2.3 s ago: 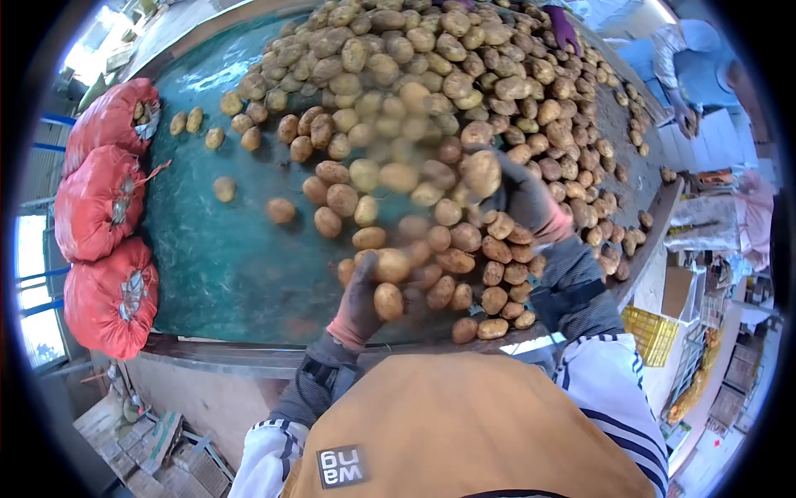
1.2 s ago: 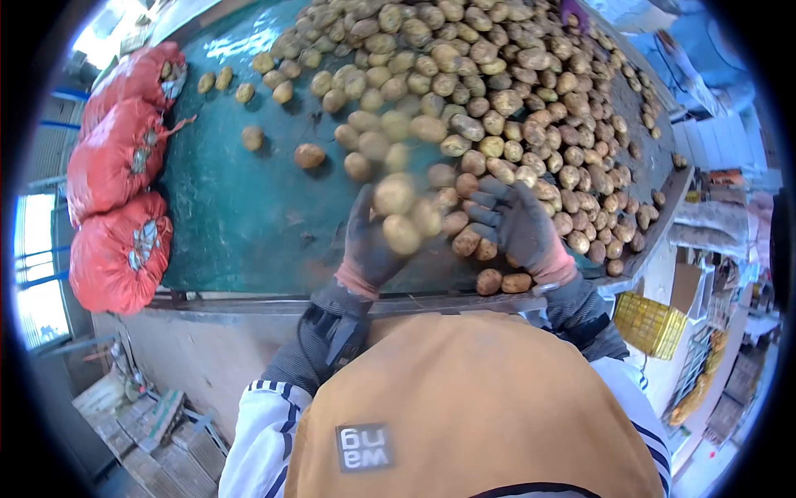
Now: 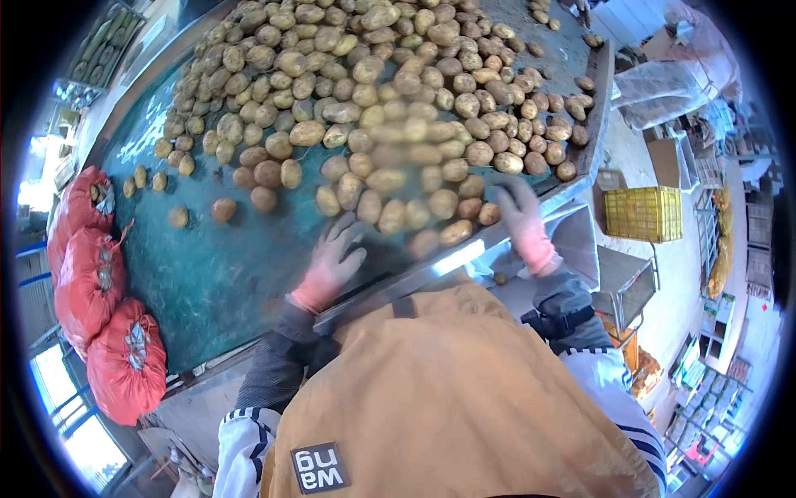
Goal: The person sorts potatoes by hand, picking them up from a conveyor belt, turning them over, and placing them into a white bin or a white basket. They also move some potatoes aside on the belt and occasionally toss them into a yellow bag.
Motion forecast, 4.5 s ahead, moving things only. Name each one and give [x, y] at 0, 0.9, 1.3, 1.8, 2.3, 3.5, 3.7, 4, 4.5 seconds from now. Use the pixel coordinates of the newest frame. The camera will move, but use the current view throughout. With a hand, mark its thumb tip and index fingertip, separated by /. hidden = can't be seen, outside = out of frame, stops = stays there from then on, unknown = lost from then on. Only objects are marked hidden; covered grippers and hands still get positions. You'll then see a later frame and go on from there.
large round potato: hidden hidden hidden hidden [313, 132] [327, 149] [323, 146] [328, 161] [334, 164]
left hand: [360, 254]/[359, 222] [324, 192]/[312, 174] [375, 171]/[349, 141] [309, 96]/[296, 73] [316, 135]/[299, 115] [317, 174]/[319, 149] [319, 169]/[316, 145] [325, 162]/[317, 148] [307, 160]/[326, 152]
right hand: [498, 194]/[495, 179] [484, 137]/[479, 128] [476, 34]/[478, 28] [412, 76]/[398, 61] [334, 42]/[324, 29] [348, 125]/[317, 128] [341, 133]/[312, 127] [344, 145]/[320, 145] [341, 169]/[322, 142]

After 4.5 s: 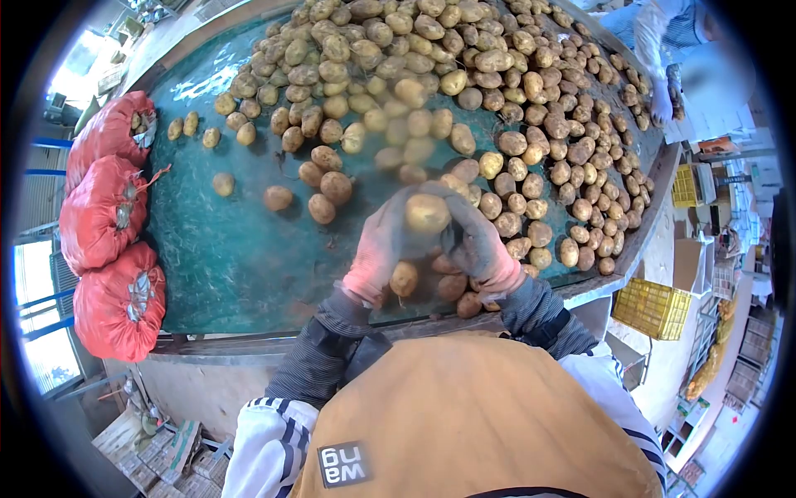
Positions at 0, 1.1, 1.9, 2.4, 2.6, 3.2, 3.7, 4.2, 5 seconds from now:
large round potato: [427, 214] [425, 213] [450, 255] [525, 317] [538, 336] [539, 415] hidden hidden hidden
left hand: [401, 199]/[417, 193] [430, 231]/[420, 185] [451, 279]/[462, 248] [523, 334]/[548, 303] [522, 346]/[544, 312] [526, 301]/[532, 284] [346, 265]/[345, 252] [350, 280]/[355, 260] [523, 222]/[526, 219]
right hand: [436, 226]/[422, 188] [433, 197]/[428, 188] [452, 252]/[455, 228] [556, 305]/[539, 301] [561, 336]/[555, 324] [538, 416]/[541, 411] [596, 364]/[597, 354] [481, 287]/[476, 270] [498, 118]/[495, 107]

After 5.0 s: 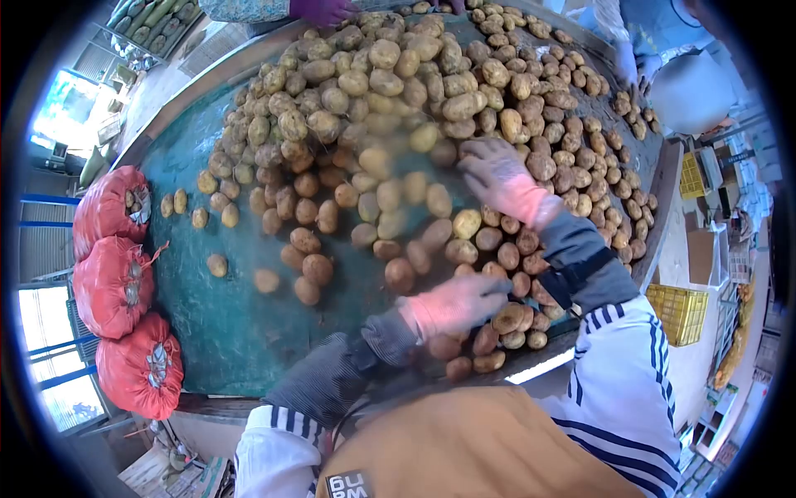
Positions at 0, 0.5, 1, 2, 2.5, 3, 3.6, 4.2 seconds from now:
oblong tan potato: hidden hidden hidden hidden hidden hidden [339, 279] [357, 306]
left hand: [500, 299]/[506, 290] [399, 199]/[391, 170] [472, 307]/[474, 279] [360, 298]/[354, 266] [288, 305]/[271, 282] [372, 343]/[370, 312] [329, 269]/[310, 245] [375, 329]/[371, 298]
right hand: [470, 179]/[466, 166] [501, 109]/[493, 92] [346, 133]/[339, 116] [449, 241]/[447, 214] [443, 299]/[428, 269] [352, 262]/[335, 238] [526, 204]/[534, 183] [411, 325]/[407, 287]

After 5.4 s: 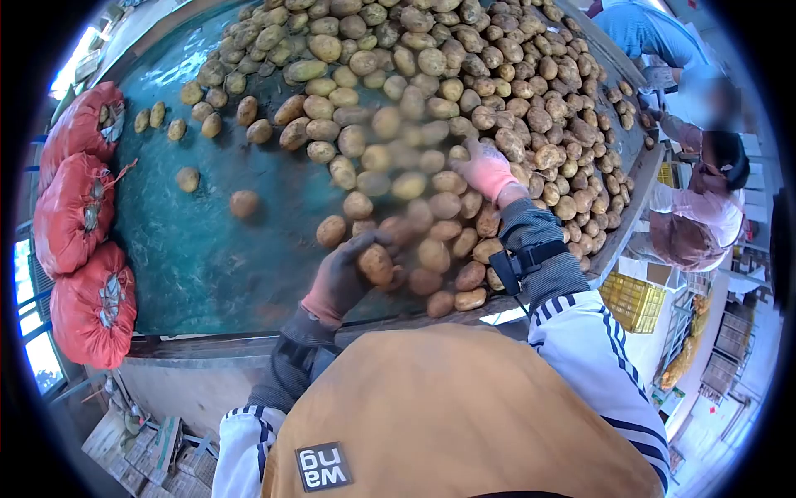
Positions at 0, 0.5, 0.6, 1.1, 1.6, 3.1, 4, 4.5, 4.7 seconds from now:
oblong tan potato: [376, 264] [380, 271] [385, 266] [356, 294] [361, 279] [483, 340] [501, 330] [544, 359] hidden
yellowish potato: [459, 157] [416, 201] [402, 227] [373, 263] [380, 247] [506, 331] [516, 300] [544, 341] hidden
pale oval potato: hidden hidden hidden [430, 252] [434, 189] hidden hidden hidden hidden
left hand: [368, 238]/[387, 241] [396, 262]/[402, 229] [393, 258]/[400, 225] [358, 253]/[386, 252] [367, 243]/[381, 225] [503, 340]/[514, 326] [508, 282]/[515, 263] [317, 232]/[310, 208] [356, 251]/[341, 221]
right hand: [452, 160]/[464, 140] [437, 198]/[413, 185] [424, 219]/[402, 201] [423, 236]/[421, 214] [455, 196]/[431, 167] [512, 441]/[499, 433] [521, 313]/[513, 283] [549, 346]/[551, 334] [574, 314]/[578, 305]

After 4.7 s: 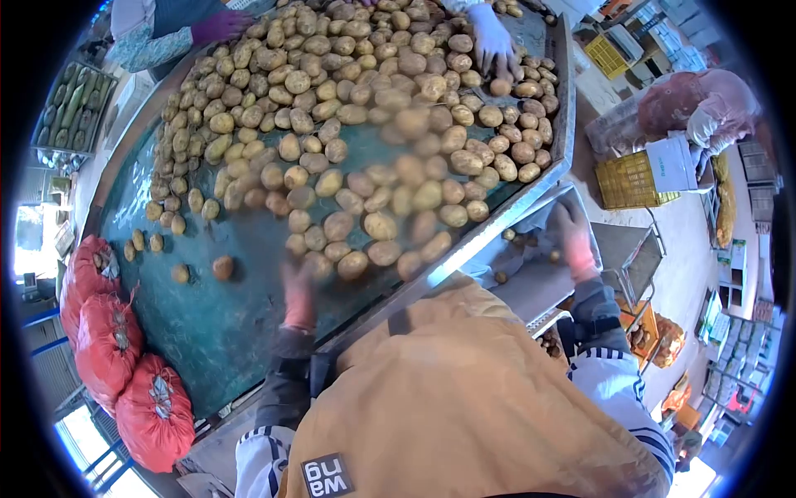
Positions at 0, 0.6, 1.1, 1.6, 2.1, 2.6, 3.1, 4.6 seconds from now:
large mottled potato: [466, 162] [440, 165] [421, 221] hidden hidden hidden hidden hidden
scabby brown potato: [505, 167] [505, 167] [505, 167] [481, 153] [453, 149] [453, 244] hidden hidden
oval tan potato: hidden hidden [451, 136] [451, 136] [451, 136] [451, 136] [475, 140] hidden
left hand: [310, 257]/[294, 241] [336, 235]/[331, 213] [397, 210]/[399, 192] [322, 232]/[317, 216] [320, 224]/[319, 210] [368, 224]/[375, 207] [308, 255]/[302, 241] [309, 255]/[313, 247]
right hand: [555, 207]/[557, 197] [442, 150]/[427, 161] [419, 202]/[401, 213] [479, 160]/[485, 139] [460, 130]/[434, 120] [476, 245]/[452, 227] [476, 158]/[481, 125] [354, 137]/[331, 136]

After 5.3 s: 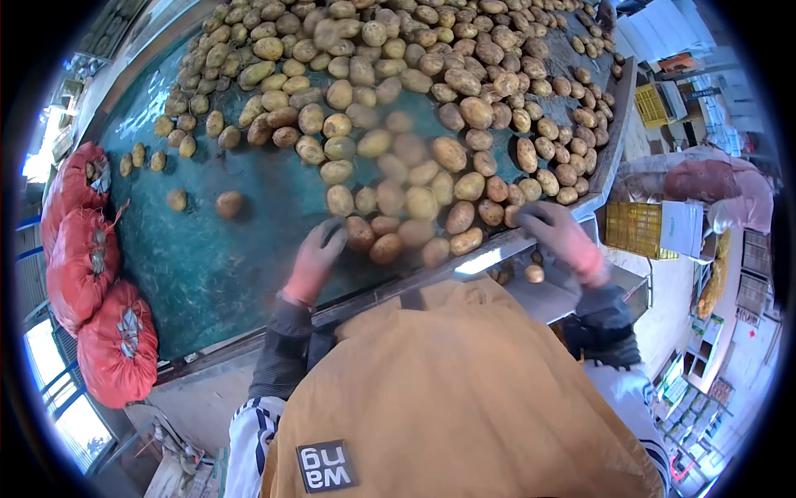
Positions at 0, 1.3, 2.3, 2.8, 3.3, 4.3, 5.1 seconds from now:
oval brown potato: [449, 154] [443, 147] [550, 240] [570, 351] hidden hidden hidden
yellowish potato: hidden [392, 191] [523, 242] [562, 341] hidden hidden hidden
oblong brown potato: hidden hidden hidden hidden hidden [447, 195] [325, 221]
round brown potato: hidden hidden hidden hidden hidden [527, 158] [385, 204]
left hand: [342, 235]/[341, 220] [363, 196]/[376, 189] [509, 236]/[516, 201] [364, 186]/[359, 163] [369, 214]/[378, 216] [423, 210]/[436, 186] [399, 200]/[406, 169]
right hand: [522, 223]/[519, 221] [440, 154]/[448, 131] [561, 233]/[547, 216] [576, 353]/[576, 341] [613, 323]/[612, 313] [522, 149]/[529, 134] [449, 89]/[456, 68]

